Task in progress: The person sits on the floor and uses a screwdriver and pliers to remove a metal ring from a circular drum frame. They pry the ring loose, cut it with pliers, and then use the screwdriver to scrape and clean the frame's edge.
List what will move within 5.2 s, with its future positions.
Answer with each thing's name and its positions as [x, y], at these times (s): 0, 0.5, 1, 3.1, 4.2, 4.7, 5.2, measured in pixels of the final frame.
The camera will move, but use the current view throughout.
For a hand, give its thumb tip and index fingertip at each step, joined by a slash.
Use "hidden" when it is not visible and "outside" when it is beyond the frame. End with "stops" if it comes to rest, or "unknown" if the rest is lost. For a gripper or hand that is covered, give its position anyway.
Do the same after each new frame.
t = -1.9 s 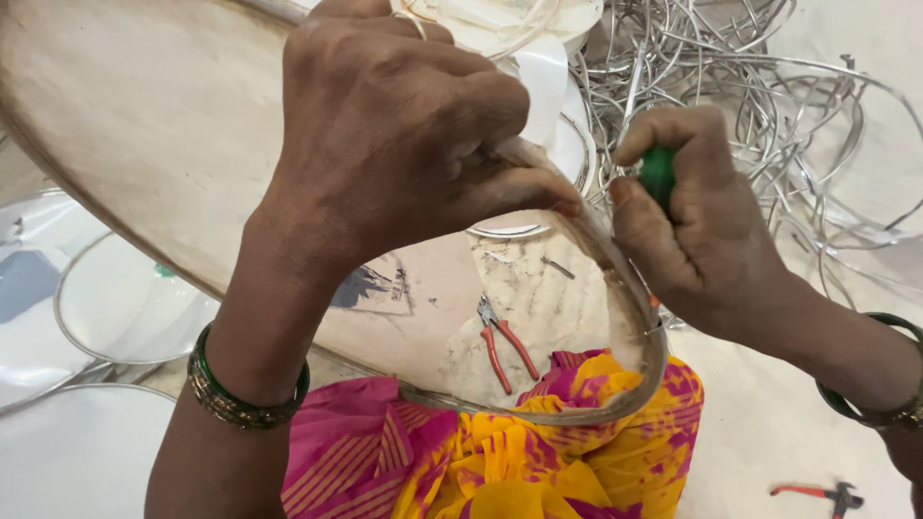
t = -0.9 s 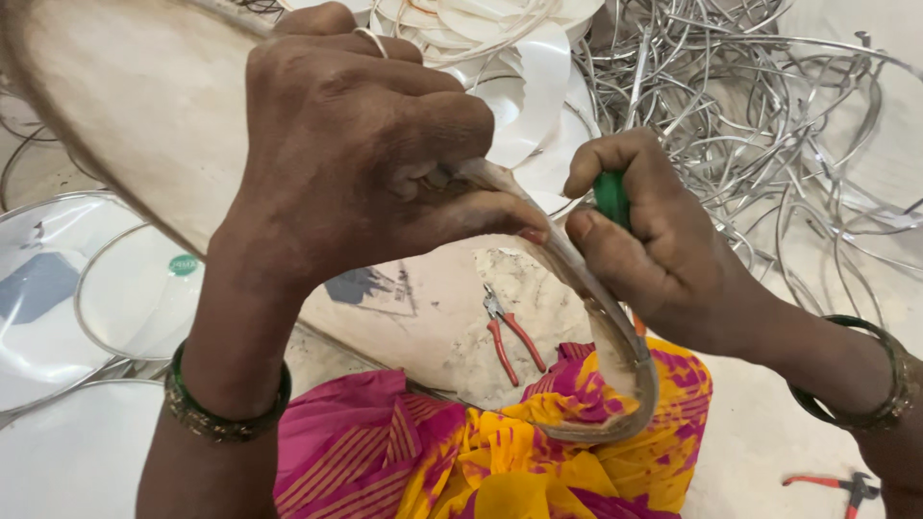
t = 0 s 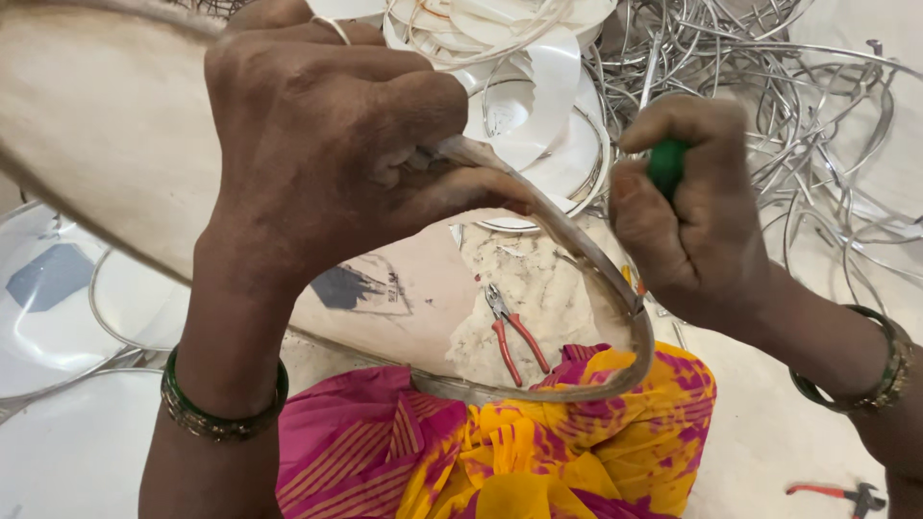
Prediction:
round drum frame with torn beige skin and metal rim: [288, 195] [279, 188] [237, 198] hidden [392, 275] stops
green-handled screwdriver with orange shaft: [655, 205] [628, 195] [585, 193] [703, 207] [545, 67] [581, 90] [583, 97]
left hand: [520, 210]/[404, 156] [482, 181]/[369, 136] [462, 185]/[323, 138] unknown
right hand: [622, 180]/[640, 142] [584, 190]/[602, 174] [543, 153]/[530, 139] [681, 228]/[687, 203] [584, 95]/[587, 31] [627, 84]/[594, 62] [598, 91]/[579, 91]

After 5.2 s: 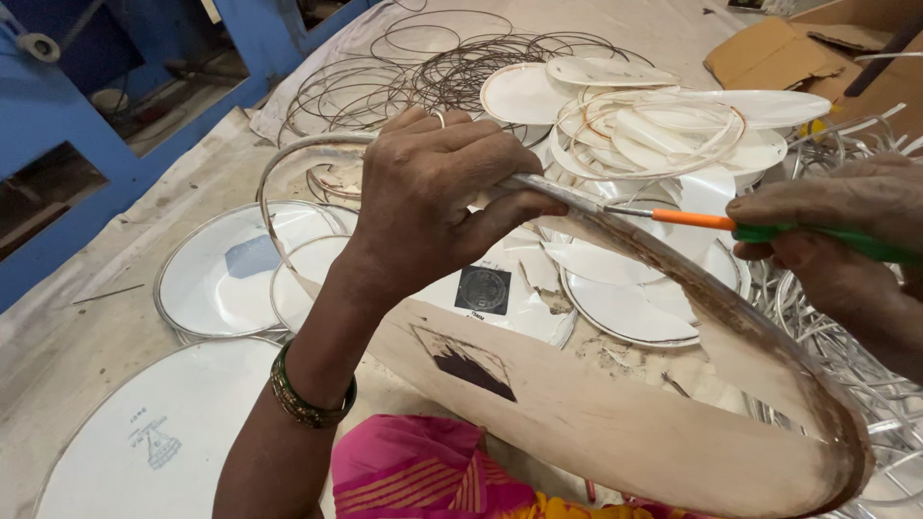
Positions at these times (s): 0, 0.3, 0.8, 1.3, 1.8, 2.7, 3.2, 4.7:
round drum frame with torn beige skin and metal rim: [565, 324] [561, 324] [556, 321] [548, 308] [545, 304] [529, 289] [517, 280] [528, 311]
green-handled screwdriver with orange shaft: [750, 229] [749, 225] [740, 206] [733, 199] [739, 204] [665, 193] [640, 209] [685, 148]
left hand: [563, 210]/[523, 181] [564, 210]/[521, 182] [564, 205]/[522, 178] [565, 195]/[521, 169] [561, 197]/[518, 167] [553, 164]/[508, 143] [548, 156]/[516, 131] [539, 175]/[513, 143]
right hand: [767, 228]/[746, 223] [769, 232]/[749, 218] [767, 223]/[737, 194] [770, 220]/[736, 177] [776, 220]/[746, 185] [681, 208]/[669, 168] [645, 222]/[652, 194] [722, 149]/[690, 151]

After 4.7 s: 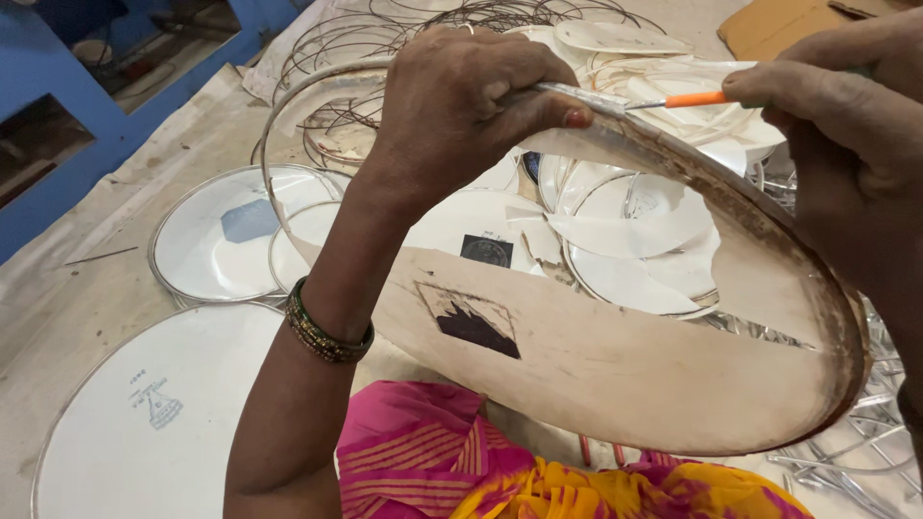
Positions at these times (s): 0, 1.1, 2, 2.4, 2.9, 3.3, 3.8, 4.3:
round drum frame with torn beige skin and metal rim: [562, 259] [529, 224] [576, 273] [603, 289] [576, 262] [553, 244] [557, 245] [565, 252]
green-handled screwdriver with orange shaft: [743, 94] [652, 121] [677, 158] [759, 142] [901, 114] [746, 169] [729, 159] [738, 145]
left hand: [587, 118]/[559, 83] [585, 66]/[544, 55] [584, 146]/[563, 111] [593, 164]/[582, 130] [581, 99]/[565, 93] [597, 88]/[552, 98] [616, 94]/[547, 110] [617, 148]/[565, 109]
right hand: [781, 96]/[749, 96] [655, 123]/[662, 99] [696, 173]/[660, 155] [617, 211]/[587, 215] [774, 169]/[749, 148] [752, 188]/[752, 144] [729, 179]/[730, 140] [721, 166]/[722, 130]

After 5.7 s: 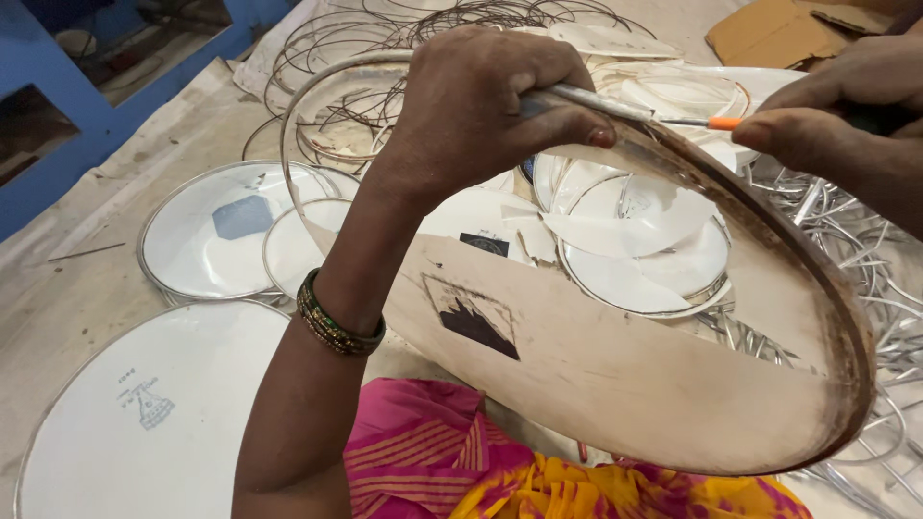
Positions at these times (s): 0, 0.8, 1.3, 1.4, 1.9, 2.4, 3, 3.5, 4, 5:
round drum frame with torn beige skin and metal rim: [577, 265] [529, 218] [509, 198] [508, 200] [572, 258] [528, 230] [532, 260] [536, 282] [537, 284] [502, 214]
green-handled screwdriver with orange shaft: [764, 125] [649, 96] [553, 96] [553, 96] [687, 155] [643, 156] [745, 182] [635, 135] [618, 126] [512, 97]
left hand: [611, 141]/[574, 104] [574, 82]/[533, 55] [542, 51]/[508, 32] [547, 38]/[504, 34] [637, 88]/[585, 108] [635, 60]/[566, 86] [470, 81]/[462, 82] [446, 106]/[442, 106] [460, 109]/[453, 107] [433, 35]/[389, 82]
right hand: [751, 141]/[763, 130] [617, 97]/[644, 54] [543, 112]/[550, 75] [544, 113]/[548, 76] [688, 208]/[687, 147] [639, 177]/[641, 115] [732, 206]/[725, 156] [629, 142]/[613, 120] [602, 129]/[588, 114] [497, 98]/[503, 74]

